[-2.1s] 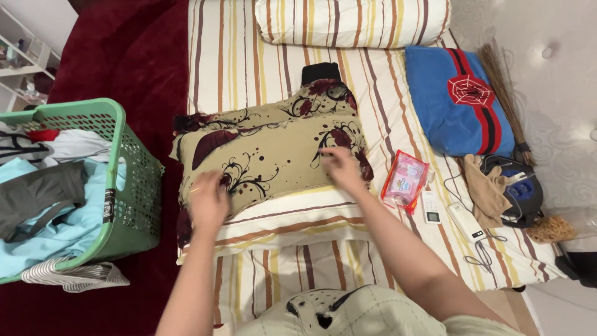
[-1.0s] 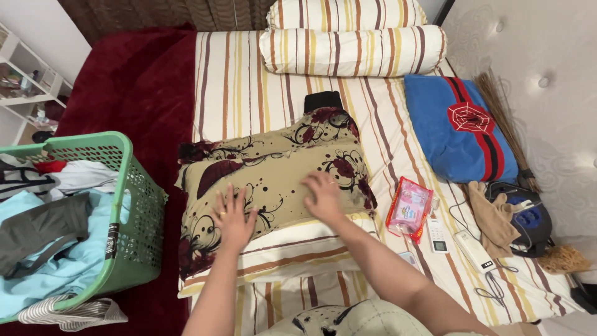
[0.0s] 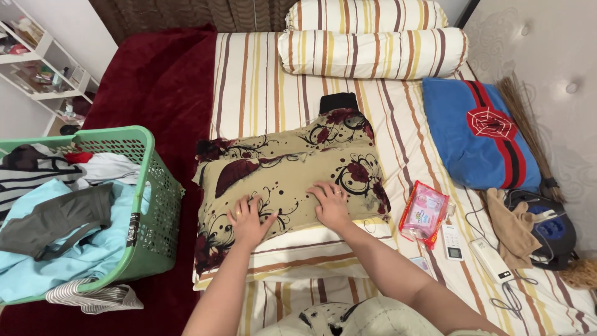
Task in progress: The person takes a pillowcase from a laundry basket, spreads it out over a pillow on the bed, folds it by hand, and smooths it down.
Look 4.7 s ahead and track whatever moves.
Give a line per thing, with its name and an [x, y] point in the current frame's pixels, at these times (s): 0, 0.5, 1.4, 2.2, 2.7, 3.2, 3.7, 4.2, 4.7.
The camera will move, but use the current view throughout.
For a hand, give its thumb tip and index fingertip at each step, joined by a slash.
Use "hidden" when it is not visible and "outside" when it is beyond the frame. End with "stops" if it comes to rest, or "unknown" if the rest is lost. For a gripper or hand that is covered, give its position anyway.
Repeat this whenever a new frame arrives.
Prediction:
left hand: [276, 216]/[258, 197] [274, 214]/[268, 176] [284, 206]/[267, 180] [282, 212]/[266, 183] stops
right hand: [322, 208]/[309, 192] [304, 191]/[302, 174] [349, 201]/[342, 188] [315, 195]/[304, 184] [354, 200]/[346, 181] [301, 188]/[289, 180] [331, 196]/[322, 182] [349, 192]/[345, 175] [300, 193]/[287, 183]

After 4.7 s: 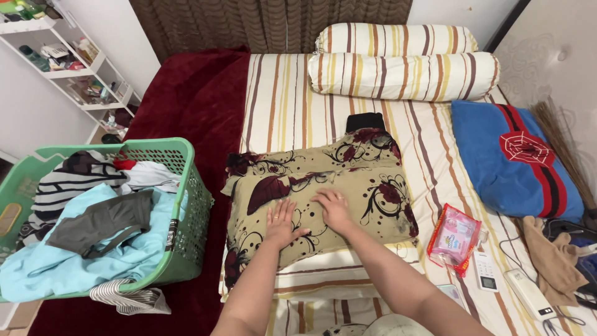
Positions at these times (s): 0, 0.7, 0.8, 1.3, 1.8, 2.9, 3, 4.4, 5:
beige floral pillowcase: [317, 200] [317, 201] [317, 201] [318, 203] [317, 202] [315, 203] [315, 202] [315, 201] [311, 148]
left hand: [308, 233]/[293, 202] [309, 233]/[294, 203] [309, 234]/[294, 203] [309, 235]/[293, 205] [307, 232]/[290, 207] [307, 233]/[290, 208] [307, 234]/[290, 208] [269, 256]/[277, 241] [190, 121]/[191, 119]
right hand: [326, 211]/[313, 200] [363, 211]/[355, 199] [365, 213]/[357, 199] [370, 219]/[361, 203] [344, 215]/[338, 202] [355, 211]/[356, 193] [329, 213]/[323, 195] [388, 232]/[376, 221] [432, 128]/[429, 124]

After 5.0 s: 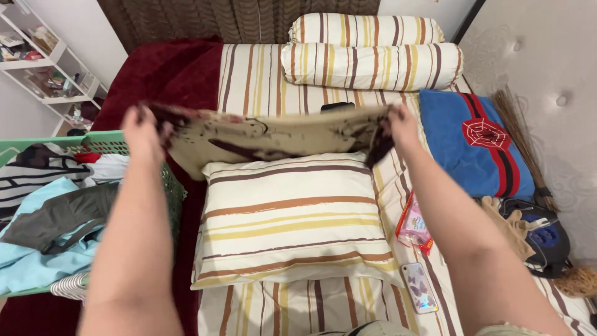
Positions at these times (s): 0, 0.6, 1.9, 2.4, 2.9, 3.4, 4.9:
beige floral pillowcase: [275, 135] [300, 186] [285, 173] [284, 173] [284, 165] [281, 178] [303, 139]
left hand: [147, 111]/[149, 109] [171, 247]/[174, 237] [237, 186]/[236, 170] [249, 204]/[240, 187] [223, 184]/[227, 175] [182, 223]/[186, 212] [209, 154]/[213, 148]
right hand: [391, 113]/[388, 109] [451, 201]/[447, 190] [371, 157]/[373, 145] [307, 184]/[302, 173] [343, 177]/[331, 162] [383, 172]/[373, 169] [401, 111]/[399, 109]

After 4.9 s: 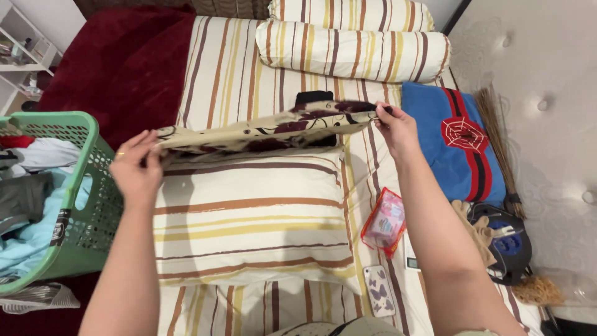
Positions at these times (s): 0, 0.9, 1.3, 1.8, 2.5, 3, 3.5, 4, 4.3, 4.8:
beige floral pillowcase: [266, 133] [248, 197] [254, 192] [247, 195] [247, 191] [244, 154] [250, 190] [244, 203] [250, 203] [251, 203]
left hand: [153, 147]/[158, 140] [210, 207]/[204, 192] [190, 191]/[184, 184] [254, 224]/[253, 200] [143, 233]/[137, 223] [116, 165]/[94, 157] [146, 242]/[89, 234] [211, 236]/[210, 220] [208, 223]/[217, 204] [138, 206]/[141, 202]
right hand: [380, 108]/[378, 106] [314, 205]/[311, 187] [346, 182]/[355, 173] [293, 211]/[290, 193] [312, 217]/[315, 203] [350, 133]/[368, 114] [387, 212]/[406, 182] [320, 212]/[324, 194] [281, 216]/[275, 193] [354, 204]/[355, 200]

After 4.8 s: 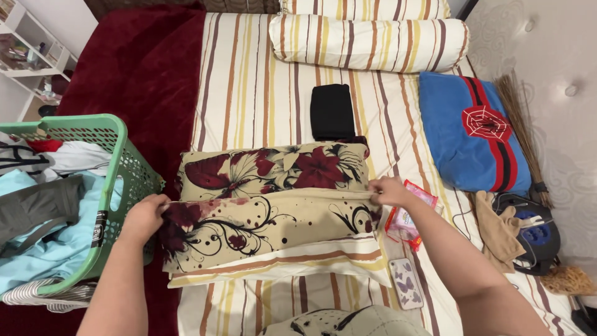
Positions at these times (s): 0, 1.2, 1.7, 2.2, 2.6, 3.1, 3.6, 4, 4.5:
left hand: [164, 208]/[167, 204] [256, 220]/[249, 199] [191, 185]/[181, 180] [248, 165]/[247, 168] [235, 171]/[233, 165] [238, 136]/[231, 138] [161, 161]/[165, 154] [139, 212]/[145, 202] [155, 245]/[151, 245]
right hand: [375, 199]/[375, 195] [303, 217]/[296, 203] [372, 179]/[372, 176] [280, 156]/[277, 154] [290, 164]/[290, 162] [269, 161]/[263, 139] [348, 144]/[348, 132] [395, 166]/[394, 160] [388, 196]/[395, 185]

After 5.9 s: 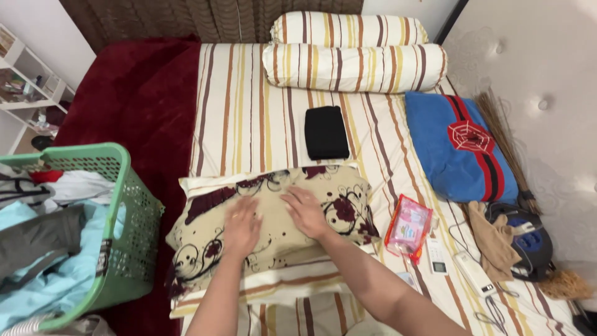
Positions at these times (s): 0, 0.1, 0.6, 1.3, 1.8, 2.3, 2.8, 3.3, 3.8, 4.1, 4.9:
beige floral pillowcase: [275, 221] [274, 220] [275, 229] [269, 218] [275, 215] [272, 222] [283, 218] [288, 220] [284, 217] [267, 220] [298, 215]
left hand: [259, 216]/[255, 198] [235, 218]/[229, 199] [190, 218]/[191, 206] [185, 251]/[178, 262] [189, 259]/[197, 253] [219, 271]/[215, 263] [205, 250]/[200, 240] [205, 206]/[201, 197] [198, 212]/[190, 202] [217, 254]/[211, 232] [274, 227]/[256, 187]
right hand: [288, 207]/[283, 196] [309, 200]/[305, 186] [353, 182]/[349, 168] [322, 184]/[319, 198] [190, 233]/[182, 211] [247, 214]/[231, 209] [243, 216]/[266, 178] [251, 244]/[239, 205] [255, 222]/[270, 191] [223, 203]/[235, 175] [303, 181]/[286, 177]

